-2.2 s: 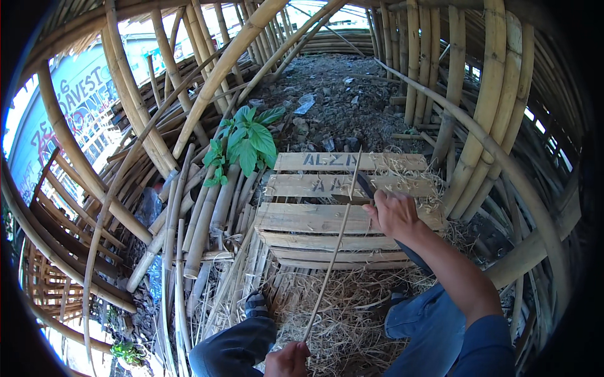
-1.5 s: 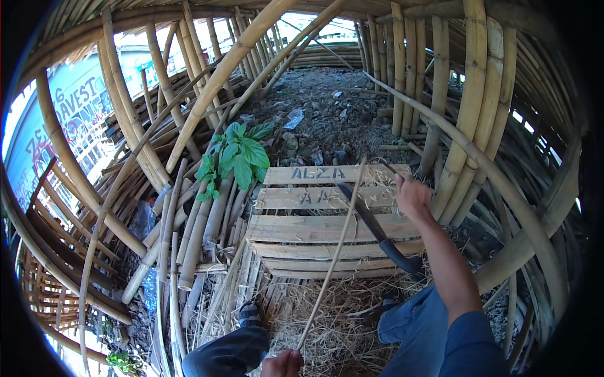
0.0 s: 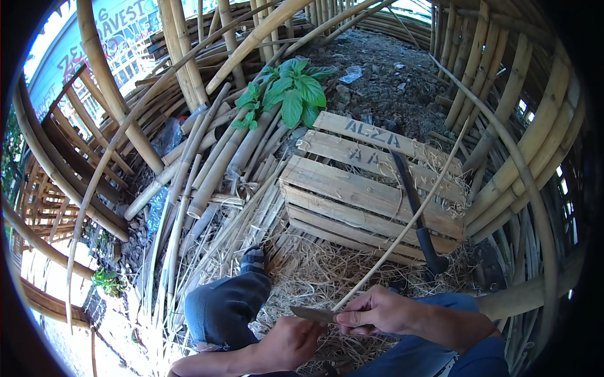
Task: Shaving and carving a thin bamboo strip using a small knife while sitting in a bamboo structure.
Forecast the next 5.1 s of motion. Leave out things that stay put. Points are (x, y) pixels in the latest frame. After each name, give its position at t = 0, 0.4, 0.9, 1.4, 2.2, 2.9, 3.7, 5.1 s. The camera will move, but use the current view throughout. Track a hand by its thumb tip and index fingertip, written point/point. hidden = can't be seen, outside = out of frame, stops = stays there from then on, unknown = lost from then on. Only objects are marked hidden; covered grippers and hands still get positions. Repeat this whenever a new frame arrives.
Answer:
thin bamboo strip: (401, 236) (391, 231) (393, 236) (380, 223) (387, 244) (386, 249) (381, 253) (354, 227)
small green-handled knife: (332, 317) (350, 296) (423, 219) (369, 278) (366, 279) (428, 215) (415, 225) (460, 199)
left hand: (326, 325)/(326, 328) (321, 320)/(319, 328) (310, 321)/(307, 339) (308, 313)/(311, 330) (317, 329)/(313, 345) (302, 337)/(299, 346) (297, 347)/(295, 346) (293, 317)/(298, 332)
right hand: (339, 318)/(341, 333) (357, 302)/(355, 311) (433, 216)/(429, 233) (377, 279)/(372, 294) (374, 280)/(373, 295) (426, 222)/(424, 240) (410, 236)/(409, 252) (461, 191)/(453, 202)

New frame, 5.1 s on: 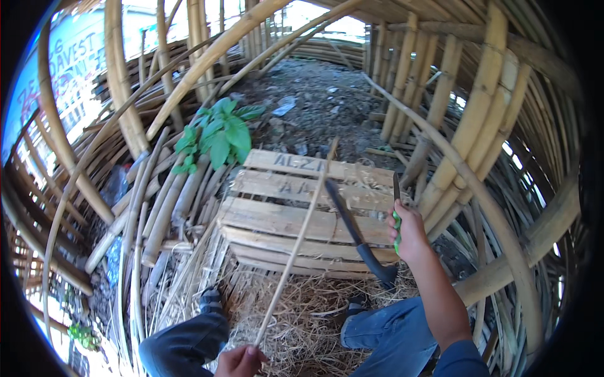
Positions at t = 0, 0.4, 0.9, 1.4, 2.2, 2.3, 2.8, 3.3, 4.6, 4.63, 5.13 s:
thin bamboo strip: (293, 255) (308, 263) (334, 273) (324, 274) (330, 261) (330, 260) (320, 263) (311, 266) (326, 268) stops
small green-handled knife: (397, 209) (282, 351) (292, 348) (344, 256) (297, 338) (298, 335) (309, 321) (299, 334) (331, 277) (331, 276) (333, 289)
left hand: (253, 346)/(263, 359) (272, 336)/(282, 347) (286, 355)/(296, 357) (277, 350)/(283, 364) (278, 346)/(285, 361) (278, 345)/(284, 361) (273, 342)/(279, 358) (272, 339)/(280, 354) (278, 347)/(284, 365) (277, 347)/(283, 366) (272, 347)/(276, 368)
right hand: (397, 202)/(391, 214) (288, 350)/(292, 361) (295, 348)/(302, 358) (341, 265)/(341, 277) (298, 336)/(304, 346) (300, 334)/(305, 344) (315, 312)/(318, 319) (301, 332)/(306, 343) (334, 275)/(338, 291) (335, 272)/(340, 289) (333, 283)/(339, 298)

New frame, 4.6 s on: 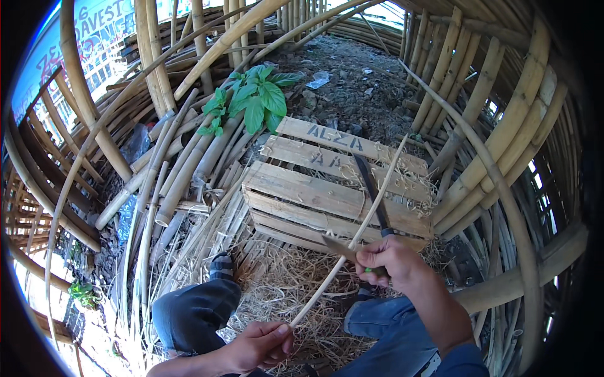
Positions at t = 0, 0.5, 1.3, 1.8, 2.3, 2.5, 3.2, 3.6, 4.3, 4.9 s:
thin bamboo strip: (351, 247) (356, 246) (351, 247) (353, 252) (353, 251) (353, 253) (323, 244) (318, 245) (311, 240) (331, 242)
small green-handled knife: (355, 257) (355, 272) (355, 257) (405, 210) (397, 198) (397, 202) (390, 204) (351, 212) (442, 189) (369, 195)
left hand: (287, 326)/(290, 346) (282, 325)/(283, 348) (276, 327)/(277, 348) (275, 330)/(274, 350) (279, 330)/(276, 349) (277, 331)/(274, 350) (262, 315)/(265, 331) (263, 317)/(264, 332) (250, 324)/(252, 340) (257, 331)/(258, 351)
right hand: (360, 254)/(361, 272) (356, 265)/(359, 281) (358, 256)/(358, 270) (398, 213)/(397, 222) (400, 199)/(399, 213) (400, 202)/(399, 215) (388, 208)/(390, 215) (354, 213)/(364, 221) (443, 183)/(436, 196) (372, 196)/(379, 202)

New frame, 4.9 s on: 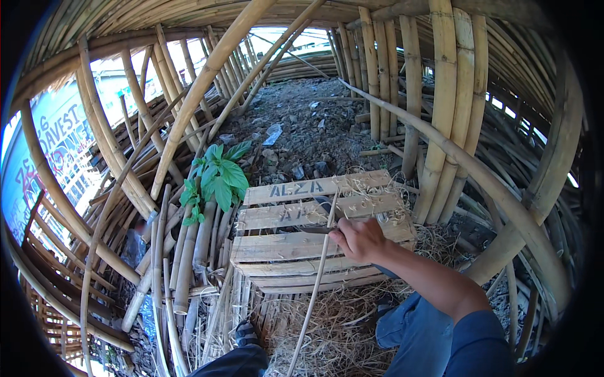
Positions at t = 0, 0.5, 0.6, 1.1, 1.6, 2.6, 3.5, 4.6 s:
thin bamboo strip: (317, 283) (329, 278) (333, 276) (296, 274) (280, 271) (279, 274) (262, 280) (265, 279)
small green-handled knife: (332, 231) (368, 196) (373, 195) (321, 205) (280, 274) (289, 250) (294, 252) (387, 223)
left hand: (282, 374)/outside (285, 376)/outside (286, 375)/outside (298, 282)/(306, 288) (281, 285)/(293, 289) (280, 285)/(290, 295) (259, 285)/(270, 302) (264, 276)/(275, 286)
right hand: (334, 232)/(345, 232) (362, 190)/(356, 208) (359, 192)/(359, 204) (310, 214)/(310, 228) (283, 279)/(303, 275) (289, 257)/(312, 248) (298, 258)/(312, 251) (367, 270)/(380, 252)

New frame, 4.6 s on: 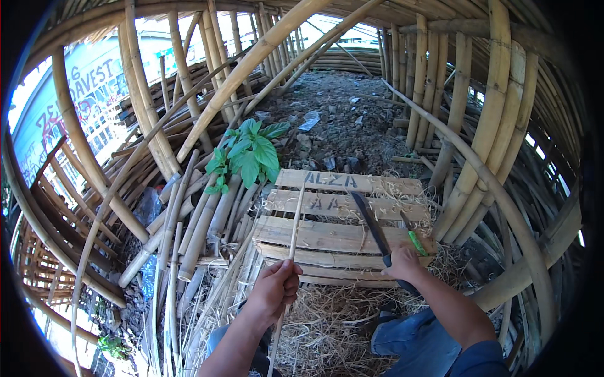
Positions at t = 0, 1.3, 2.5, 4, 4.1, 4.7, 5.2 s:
thin bamboo strip: (290, 264) (305, 315) (308, 317) (306, 304) stops
black-handled machete: (381, 241) (307, 294) (308, 298) (297, 285) (292, 299) (294, 299) (297, 297)
left hand: (289, 260)/(298, 273) (305, 303)/(313, 311) (310, 304)/(317, 308) (306, 310)/(312, 320) unknown
right hand: (381, 274)/(396, 259) (342, 309)/(347, 300) (341, 306)/(344, 295) (339, 300)/(344, 289) (337, 302)/(342, 291) (335, 297)/(340, 287) (337, 303)/(341, 292)

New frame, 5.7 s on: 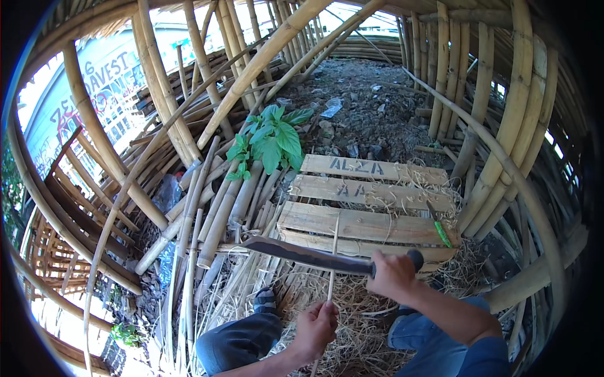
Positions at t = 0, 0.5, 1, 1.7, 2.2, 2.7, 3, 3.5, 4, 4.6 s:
thin bamboo strip: (331, 284) (324, 282) (318, 278) (320, 273) (325, 272) (321, 271) (324, 266) (324, 267) (326, 266) (328, 264)
black-handled machete: (335, 262) (338, 267) (337, 272) (352, 246) (358, 238) (356, 244) (354, 235) (359, 230) (366, 224) (370, 221)
left hand: (330, 302)/(337, 311) (322, 299)/(329, 310) (319, 298)/(326, 307) (317, 298)/(325, 307) (320, 303)/(328, 312) (318, 302)/(326, 312) (320, 300)/(328, 309) (320, 303)/(327, 311) stops
right hand: (371, 278)/(377, 267) (376, 275)/(382, 263) (379, 277)/(384, 265) (387, 269)/(391, 257) (393, 256)/(399, 244) (388, 263)/(393, 252) (386, 267)/(386, 256) (394, 253)/(397, 243) (399, 243)/(403, 234) (403, 239)/(405, 229)

